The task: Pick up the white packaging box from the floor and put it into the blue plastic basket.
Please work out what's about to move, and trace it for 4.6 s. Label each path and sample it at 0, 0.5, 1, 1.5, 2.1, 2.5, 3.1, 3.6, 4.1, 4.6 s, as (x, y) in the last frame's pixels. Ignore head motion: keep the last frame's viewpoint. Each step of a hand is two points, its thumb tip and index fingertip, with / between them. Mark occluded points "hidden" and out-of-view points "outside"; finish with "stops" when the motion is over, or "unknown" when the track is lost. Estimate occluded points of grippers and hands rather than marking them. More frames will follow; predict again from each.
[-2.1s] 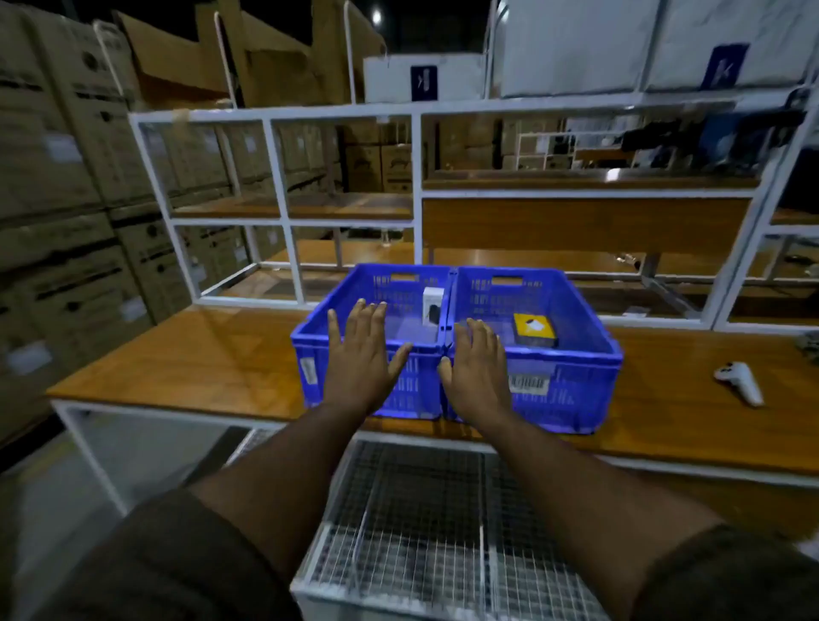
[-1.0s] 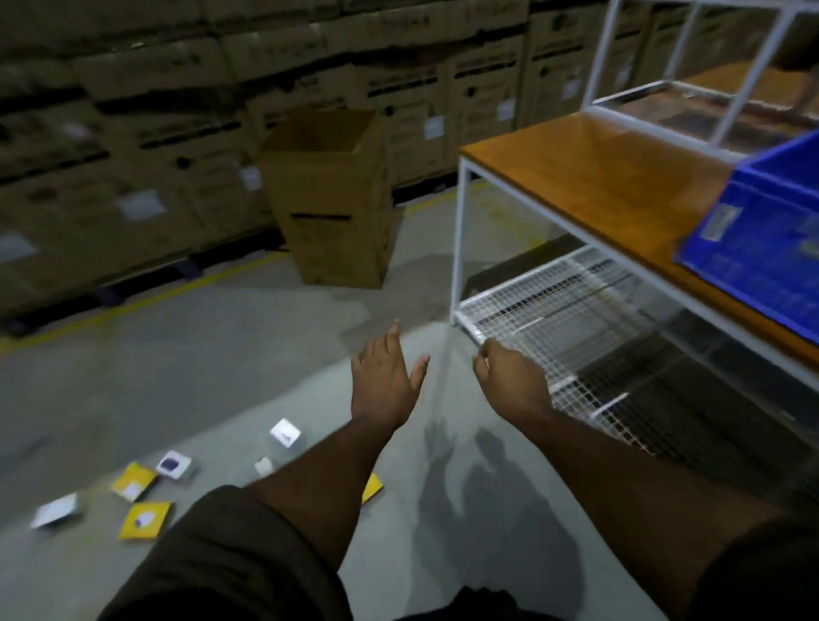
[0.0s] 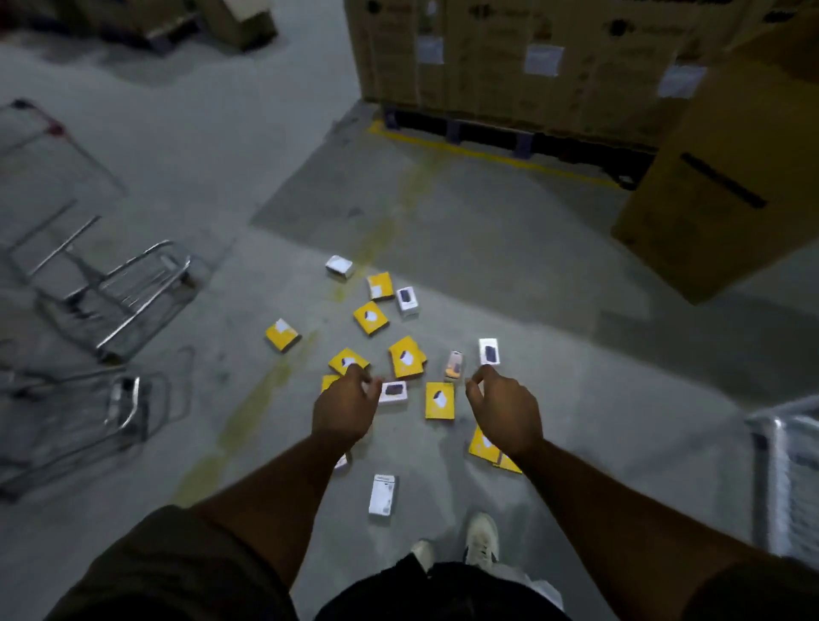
white power bank box with orange-brown side: hidden (360, 427) (360, 427) (360, 427) (360, 427) (358, 422) (335, 411) (299, 437) (308, 449) (308, 413)
white Halley 20K box: (393, 392) (393, 392) (393, 392) (393, 392) (393, 392) (386, 394) (350, 405) (315, 437) (322, 444) (313, 387)
white Halley 20K box: (340, 460) (340, 460) (340, 460) (340, 460) (340, 460) (340, 460) (340, 460) (340, 460) (349, 447) (356, 373)
left hand: (375, 377)/(363, 382) (296, 431)/(284, 447) (260, 433)/(256, 428) (304, 422)/(300, 421) (364, 418)/(346, 415) (367, 426)/(353, 424) (344, 392)/(344, 410) (316, 428)/(314, 432) (319, 434)/(323, 440) (311, 379)/(322, 383)
right hand: (471, 377)/(476, 378) (409, 384)/(402, 378) (334, 403)/(340, 396) (348, 419)/(350, 411) (375, 406)/(382, 393) (391, 402)/(391, 380) (352, 394)/(349, 395) (346, 432)/(342, 436) (332, 446)/(345, 451) (353, 362)/(349, 367)

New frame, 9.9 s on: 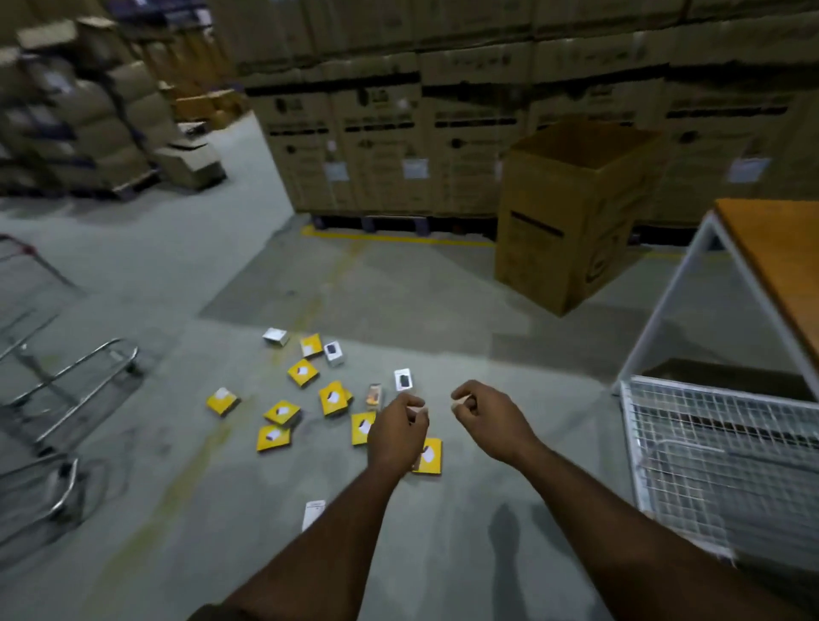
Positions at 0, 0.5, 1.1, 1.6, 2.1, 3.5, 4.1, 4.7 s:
white power bank box with brown 65W side: (374, 396) (374, 396) (374, 396) (374, 396) (374, 396) (360, 381) (346, 373) (334, 366)
white Halley 20K box: (403, 380) (403, 380) (403, 380) (403, 380) (403, 380) (374, 356) (338, 357) (325, 373)
left hand: (424, 412)/(426, 409) (262, 471)/(270, 467) (289, 416)/(291, 413) (320, 340)/(320, 341) (328, 315)/(327, 318) (358, 371)/(354, 380) (326, 363)/(333, 358) (317, 379)/(324, 370)
right hand: (456, 402)/(454, 398) (337, 453)/(335, 446) (349, 381)/(347, 376) (366, 311)/(367, 309) (358, 292)/(363, 292) (369, 356)/(376, 348) (332, 342)/(331, 353) (322, 360)/(332, 341)

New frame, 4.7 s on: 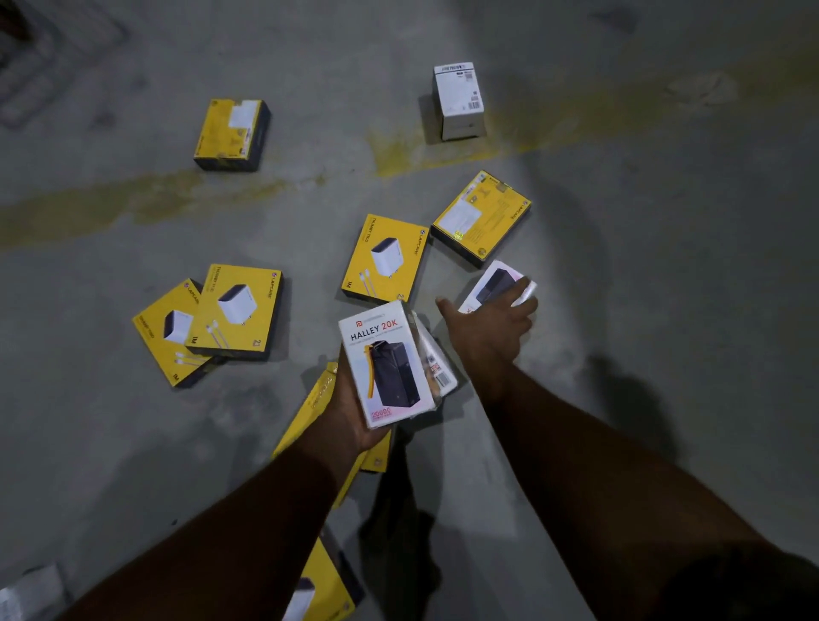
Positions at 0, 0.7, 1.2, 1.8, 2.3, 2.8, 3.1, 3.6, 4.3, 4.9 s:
white Halley 20K box: (386, 364) (230, 276) hidden hidden hidden hidden hidden hidden hidden hidden
left hand: (360, 344)/(397, 352) (117, 205)/(301, 216) unknown

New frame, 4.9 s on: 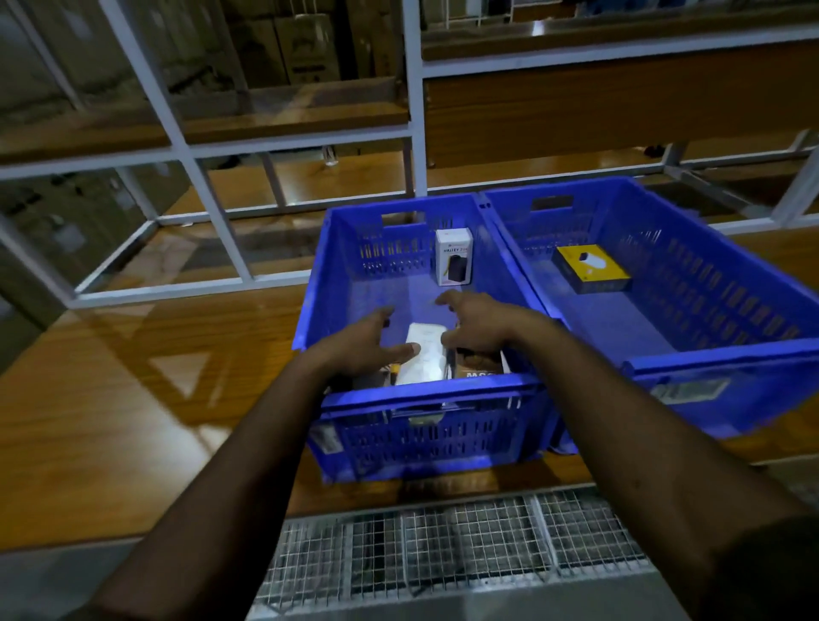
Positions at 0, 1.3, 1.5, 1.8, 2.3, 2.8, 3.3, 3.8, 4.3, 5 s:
left hand: (418, 346)/(394, 313) outside outside unknown
right hand: (438, 337)/(435, 307) outside outside outside unknown

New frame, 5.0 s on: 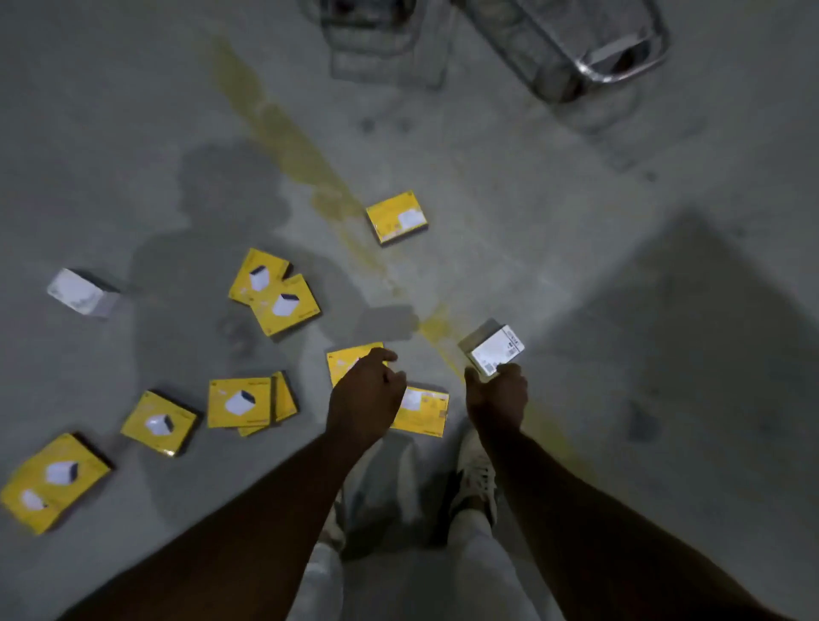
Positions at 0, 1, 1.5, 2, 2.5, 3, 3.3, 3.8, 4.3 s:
white Portronics box with brown 65W side: (494, 350) (379, 335) (164, 438) outside outside outside outside outside outside
white Portronics box: (83, 293) (83, 293) (83, 293) (83, 293) (83, 293) (83, 293) (83, 293) (78, 287) (101, 319)
left hand: (399, 372)/(396, 359) (355, 338)/(354, 355) (148, 443)/(158, 431) outside outside outside outside outside outside
right hand: (468, 370)/(497, 374) (385, 353)/(393, 338) (159, 434)/(184, 415) outside outside outside outside (8, 304)/(37, 284) (49, 345)/(71, 309)

